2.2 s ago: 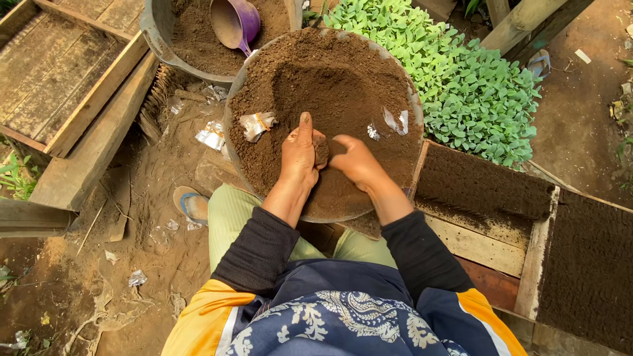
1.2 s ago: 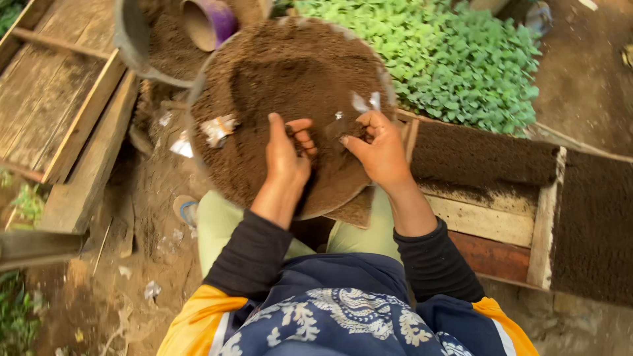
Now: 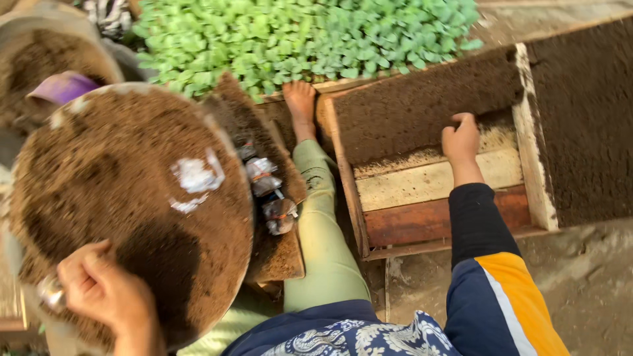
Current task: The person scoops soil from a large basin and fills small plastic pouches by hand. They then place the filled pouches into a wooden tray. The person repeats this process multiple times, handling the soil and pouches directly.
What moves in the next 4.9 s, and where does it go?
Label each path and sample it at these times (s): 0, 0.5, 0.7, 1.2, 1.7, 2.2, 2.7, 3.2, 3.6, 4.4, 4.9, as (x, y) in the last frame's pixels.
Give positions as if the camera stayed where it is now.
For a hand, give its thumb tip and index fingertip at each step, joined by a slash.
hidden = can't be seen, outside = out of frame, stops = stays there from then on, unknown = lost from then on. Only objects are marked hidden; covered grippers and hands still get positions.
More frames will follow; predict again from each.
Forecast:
small clear plastic pouch: hidden (180, 180) (172, 190) (155, 271) (122, 295) (113, 304) (12, 348) (151, 271) (141, 274) (88, 296) (143, 257)
left hand: (92, 254)/(110, 246) (143, 275)/(101, 264) (137, 270)/(138, 276) (155, 282)/(163, 269) (89, 298)/(126, 295) (70, 316)/(65, 315) outside (135, 276)/(132, 258) (133, 276)/(126, 256) (27, 286)/(72, 281) (95, 261)/(129, 247)
right hand: (454, 128)/(454, 119) (198, 200)/(186, 181) (193, 207)/(195, 203) (161, 260)/(163, 257) (136, 279)/(137, 280) (142, 292)/(134, 283) (133, 259)/(129, 239) (21, 279)/(13, 255) (56, 317)/(33, 300) (139, 303)/(142, 264) (16, 274)/(24, 250)

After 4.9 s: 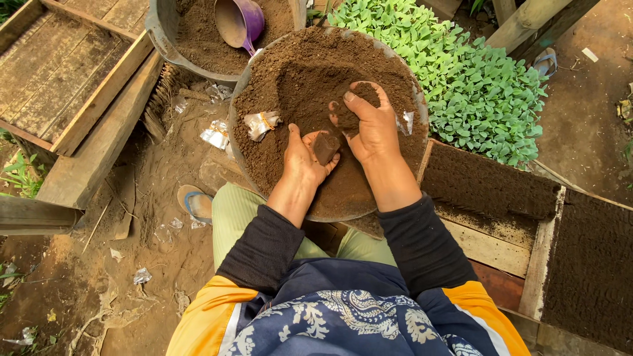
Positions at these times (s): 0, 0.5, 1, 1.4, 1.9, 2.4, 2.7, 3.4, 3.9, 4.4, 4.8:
small clear plastic pouch: (325, 147) (330, 146) (500, 178) (512, 218) hidden hidden hidden hidden hidden hidden hidden
small clear plastic pouch: hidden hidden hidden hidden hidden (391, 116) (388, 127) (350, 152) (329, 138) (301, 122) (330, 141)
left hand: (292, 128)/(325, 134) (293, 124)/(325, 127) (327, 120)/(336, 125) (343, 113)/(335, 118) (341, 119)/(343, 121) (316, 136)/(320, 144) (327, 141)/(333, 143) (343, 142)/(354, 155) (323, 132)/(328, 127) (283, 108)/(293, 105) (320, 136)/(326, 127)
right hand: (344, 95)/(354, 87) (331, 140)/(351, 124) (500, 180)/(507, 183) (515, 222)/(519, 223) (526, 203)/(528, 202) (389, 137)/(395, 130) (403, 125)/(400, 124) (364, 154)/(361, 149) (345, 133)/(341, 125) (309, 136)/(306, 127) (346, 78)/(344, 72)

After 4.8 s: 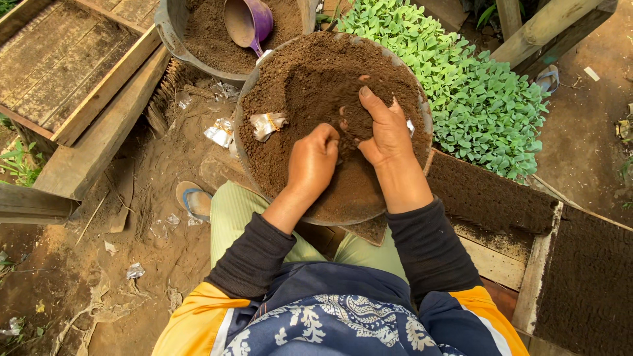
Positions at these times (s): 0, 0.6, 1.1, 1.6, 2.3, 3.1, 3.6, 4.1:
small clear plastic pouch: (342, 149) (350, 154) (334, 153) (320, 152) (329, 150) (525, 232) hidden hidden
left hand: (333, 144)/(339, 136) (347, 153)/(357, 138) (318, 120)/(333, 130) (309, 115)/(322, 136) (296, 125)/(323, 133) (331, 127)/(335, 134) (338, 121)/(339, 129) (334, 135)/(336, 143)
right hand: (362, 90)/(360, 83) (368, 135)/(367, 122) (342, 164)/(338, 148) (335, 153)/(342, 133) (340, 135)/(356, 123) (525, 235)/(530, 234) (510, 228)/(512, 229) (463, 138)/(459, 132)

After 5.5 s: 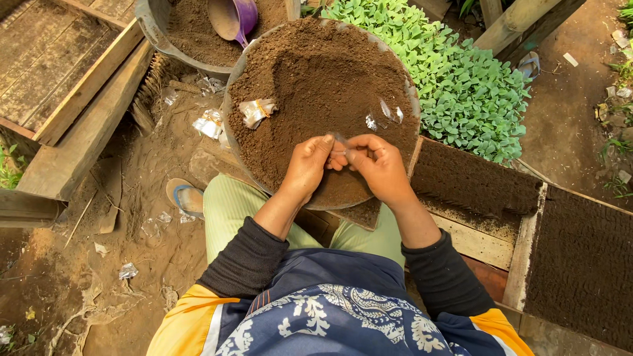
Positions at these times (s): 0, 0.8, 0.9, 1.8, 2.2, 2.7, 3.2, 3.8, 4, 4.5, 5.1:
small clear plastic pouch: (339, 147) (286, 126) (288, 125) (330, 146) (322, 142) (311, 129) (320, 137) (327, 144) (316, 140) (300, 138) (320, 136)
left hand: (331, 136)/(344, 147) (267, 110)/(275, 105) (272, 105)/(283, 104) (321, 142)/(325, 137) (313, 134)/(324, 118) (306, 119)/(313, 112) (315, 126)/(321, 121) (323, 138)/(323, 124) (303, 108)/(320, 123) (277, 101)/(298, 117) (287, 104)/(314, 112)
right hand: (349, 155)/(350, 144) (307, 132)/(300, 113) (303, 134)/(294, 120) (338, 117)/(338, 103) (333, 154)/(331, 152) (337, 128)/(342, 114) (330, 89)/(339, 79) (334, 155)/(329, 146) (320, 151)/(316, 134) (312, 123)/(313, 108) (326, 118)/(346, 105)

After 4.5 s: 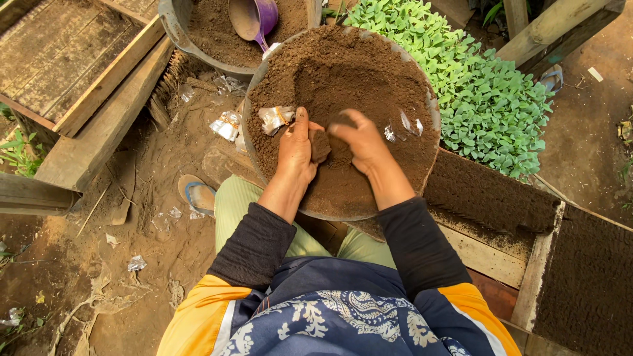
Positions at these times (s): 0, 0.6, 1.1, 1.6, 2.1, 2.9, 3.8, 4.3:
small clear plastic pouch: (318, 145) (341, 146) (507, 177) (527, 234) hidden hidden hidden hidden
small clear plastic pouch: hidden hidden hidden hidden hidden (404, 119) (359, 150) (320, 120)
left hand: (298, 109)/(318, 126) (308, 112)/(334, 121) (350, 110)/(357, 123) (357, 111)/(345, 117) (342, 118)/(348, 111) (324, 141)/(331, 144) (353, 138)/(360, 149) (312, 111)/(317, 108)
right hand: (332, 132)/(333, 116) (350, 131)/(370, 118) (500, 182)/(510, 180) (528, 239)/(532, 241) (535, 214)/(538, 212) (398, 140)/(406, 139) (363, 161)/(363, 142) (326, 94)/(338, 80)

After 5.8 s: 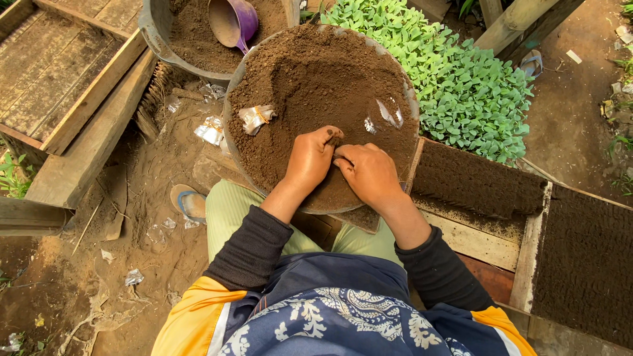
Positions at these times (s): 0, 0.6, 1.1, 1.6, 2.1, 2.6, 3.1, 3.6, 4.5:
small clear plastic pouch: (334, 149) (313, 148) (319, 148) (321, 147) (315, 144) (306, 145) (330, 128) (509, 188) hidden
left hand: (330, 137)/(343, 132) (302, 108)/(317, 124) (285, 127)/(319, 134) (287, 127)/(321, 132) (296, 115)/(315, 129) (285, 109)/(305, 129) (295, 104)/(317, 115) (320, 114)/(326, 126) (319, 115)/(321, 118)
right hand: (340, 163)/(339, 155) (318, 168)/(313, 150) (333, 99)/(345, 87) (336, 104)/(343, 86) (331, 146)/(317, 137) (328, 150)/(322, 138) (334, 135)/(344, 121) (506, 190)/(517, 191) (530, 203)/(536, 205)

